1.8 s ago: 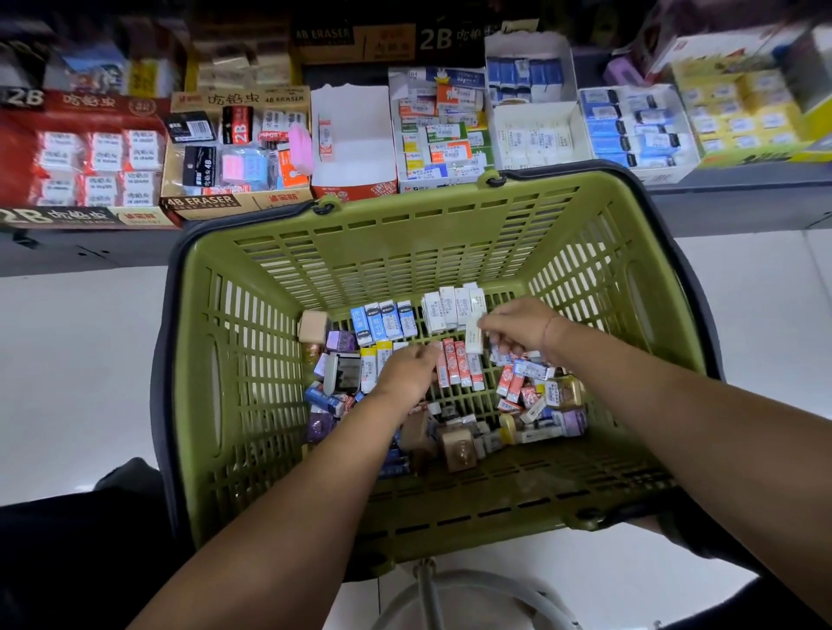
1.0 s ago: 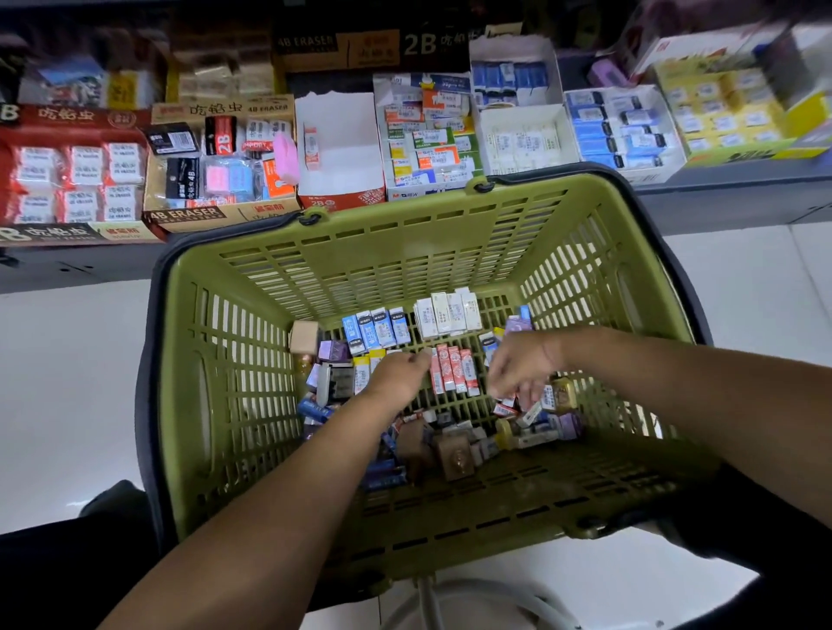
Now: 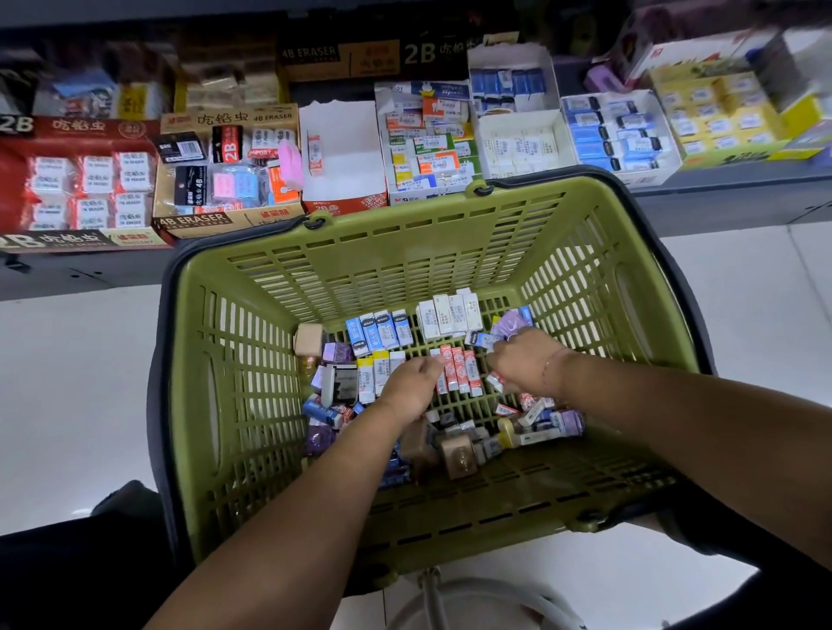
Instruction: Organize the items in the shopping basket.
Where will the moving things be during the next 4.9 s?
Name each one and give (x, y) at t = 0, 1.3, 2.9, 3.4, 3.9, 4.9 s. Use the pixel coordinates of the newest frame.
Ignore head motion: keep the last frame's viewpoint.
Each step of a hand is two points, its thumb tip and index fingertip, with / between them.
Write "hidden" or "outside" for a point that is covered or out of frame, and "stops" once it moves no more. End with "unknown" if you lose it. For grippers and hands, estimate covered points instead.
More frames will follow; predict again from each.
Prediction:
blue and white eraser: hidden hidden (421, 333) (403, 328) stops
left hand: (442, 354)/(437, 357) (452, 401)/(437, 338) (374, 338)/(358, 323) (379, 340)/(360, 318) (380, 341)/(359, 314) (377, 377)/(353, 346)
right hand: (501, 379)/(500, 363) (490, 393)/(483, 332) (420, 333)/(452, 354) (388, 345)/(395, 341) (401, 360)/(429, 348) (388, 363)/(413, 371)

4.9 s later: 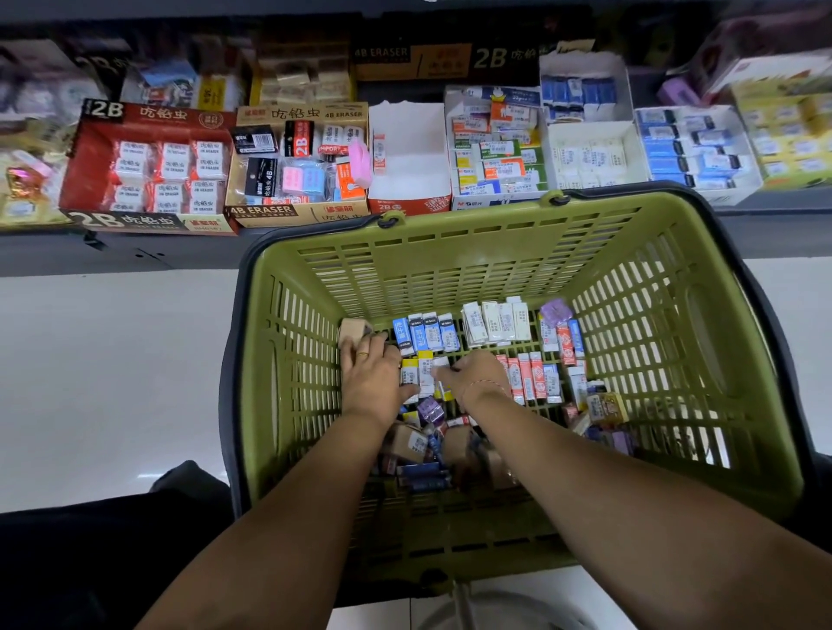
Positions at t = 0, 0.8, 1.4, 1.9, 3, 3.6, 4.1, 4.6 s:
red and white eraser: (459, 422) (486, 389) (506, 365) (486, 372) hidden hidden hidden hidden
left hand: (419, 379)/(396, 346) (448, 389)/(431, 378) (486, 390)/(478, 366) (471, 388)/(465, 366) (417, 369)/(409, 358) (419, 390)/(425, 380) (411, 418)/(408, 395) (406, 412)/(403, 383)
right hand: (432, 366)/(454, 375) (469, 420)/(480, 423) (516, 371)/(527, 377) (482, 387)/(491, 384) (447, 389)/(448, 348) (452, 387)/(445, 348) (441, 392)/(426, 345) (443, 390)/(444, 366)

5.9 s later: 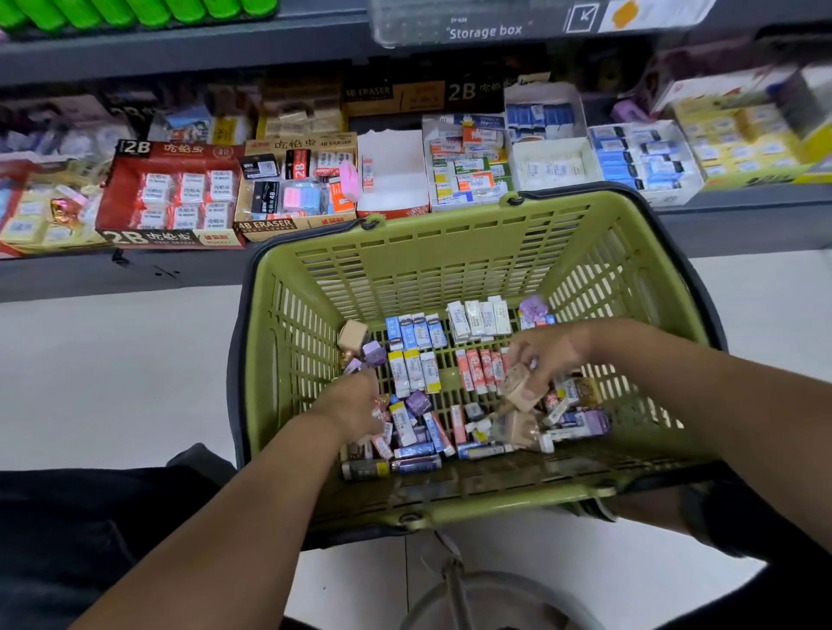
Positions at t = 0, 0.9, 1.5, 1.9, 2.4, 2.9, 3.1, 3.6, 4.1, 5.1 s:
tan cube-shaped sharpener: (519, 429) (604, 430) hidden hidden hidden hidden hidden hidden hidden hidden
bunch of blue and red erasers: hidden hidden hidden hidden (420, 452) (440, 444) (444, 444) (453, 440) (441, 442) (426, 359)
left hand: (384, 425)/(375, 397) (406, 388)/(398, 362) (387, 390)/(359, 355) (369, 399)/(351, 367) (370, 405)/(353, 372) (367, 398)/(355, 371) (374, 393)/(361, 375) (448, 444)/(441, 434) (400, 438)/(379, 429) (426, 347)/(439, 352)
right hand: (531, 398)/(511, 371) (581, 422)/(575, 397) (415, 436)/(439, 426) (416, 447)/(428, 414) (406, 467)/(414, 421) (427, 465)/(436, 434) (440, 472)/(449, 454) (451, 473)/(449, 455) (430, 473)/(430, 456) (429, 343)/(418, 349)

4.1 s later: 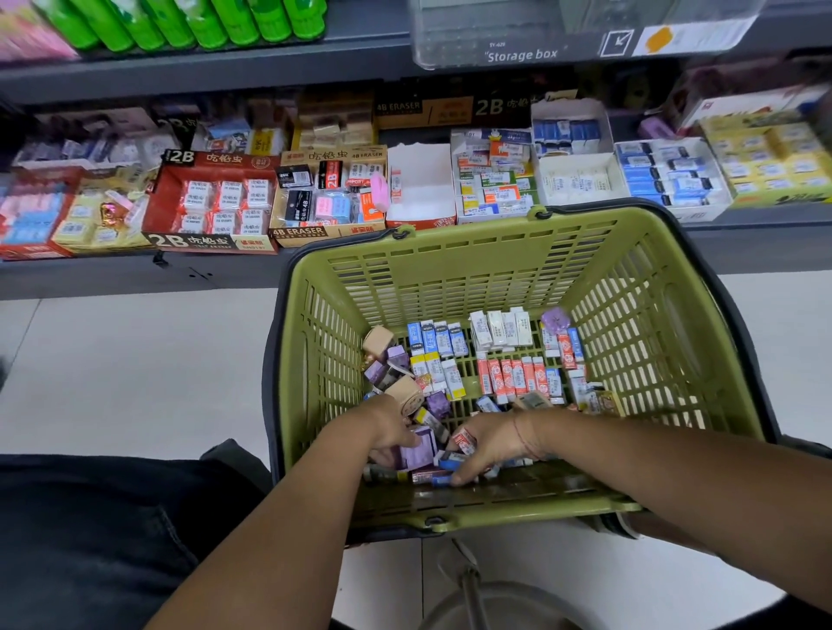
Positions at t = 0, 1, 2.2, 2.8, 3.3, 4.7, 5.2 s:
bunch of blue and red erasers: (459, 448) (446, 365) (439, 381) (446, 379) (441, 387) (418, 354) (402, 332)
left hand: (418, 442)/(397, 433) (447, 354)/(459, 359) (456, 376)/(434, 374) (464, 377)/(448, 380) (460, 386)/(445, 393) (438, 353)/(422, 357) (415, 337)/(407, 337)
right hand: (448, 478)/(447, 461) (449, 349)/(438, 355) (516, 359)/(525, 379) (475, 352)/(479, 361) (500, 347)/(505, 356) (487, 338)/(481, 327) (438, 321)/(443, 329)

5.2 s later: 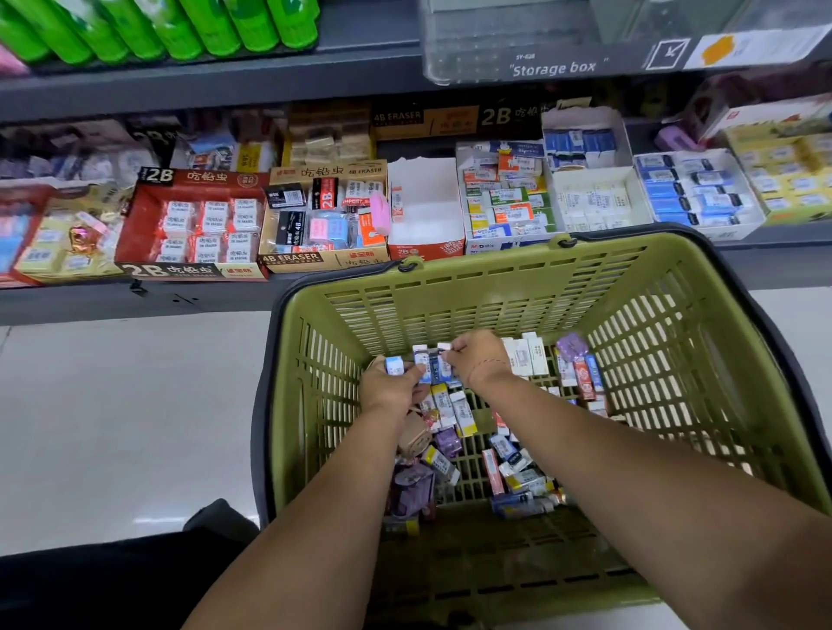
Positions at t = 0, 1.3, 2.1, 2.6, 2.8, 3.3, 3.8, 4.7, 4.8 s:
bunch of blue and red erasers: (407, 366) (424, 366) stops
left hand: (420, 369)/(412, 371) (423, 367)/(417, 363) (423, 391)/(416, 376) (436, 390)/(412, 368) (429, 386)/(416, 370) (422, 392)/(413, 377) (423, 396)/(426, 382) (438, 493)/(409, 482) (436, 487)/(405, 491)
right hand: (445, 351)/(450, 358) (462, 340)/(473, 350) (471, 426)/(478, 429) (471, 413)/(477, 405) (469, 408)/(475, 395) (466, 419)/(458, 426) (466, 428)/(465, 435) (441, 480)/(440, 483) (439, 479)/(443, 488)

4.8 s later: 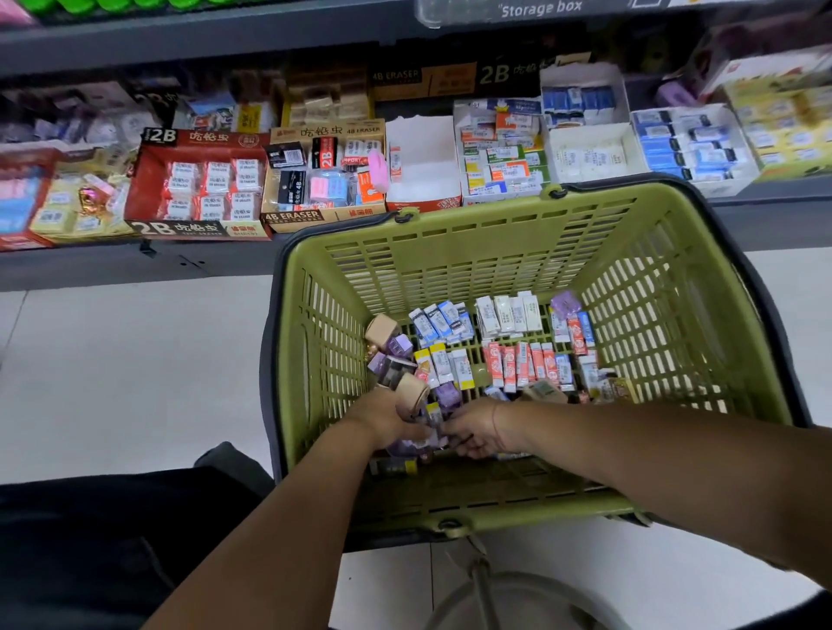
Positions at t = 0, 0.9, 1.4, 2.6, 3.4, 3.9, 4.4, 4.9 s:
tan sharpener with barcode: (411, 392) (411, 385) hidden (419, 357) stops
yellow and white eraser: (435, 421) (431, 361) (443, 363) (443, 363) (443, 363) (443, 363) hidden hidden
red and white eraser: (487, 424) (487, 424) (487, 424) (535, 356) (516, 368) (518, 363) hidden hidden
red and white eraser: hidden hidden hidden (428, 445) (428, 445) (429, 445) (446, 413) (540, 354)
red and white eraser: hidden hidden (409, 399) (409, 399) (409, 399) (409, 399) (450, 378) (493, 356)
left hand: (432, 433)/(403, 437) (412, 403)/(403, 382) (362, 383)/(364, 359) (413, 395)/(398, 380) (406, 416)/(396, 389) (400, 416)/(394, 390) (406, 407)/(403, 388) (488, 359)/(476, 369)
right hand: (436, 429)/(440, 437) (421, 369)/(454, 371) (474, 412)/(469, 410) (533, 337)/(531, 345) (502, 347)/(515, 368) (428, 429)/(426, 417) (453, 392)/(447, 387) (545, 337)/(546, 333)

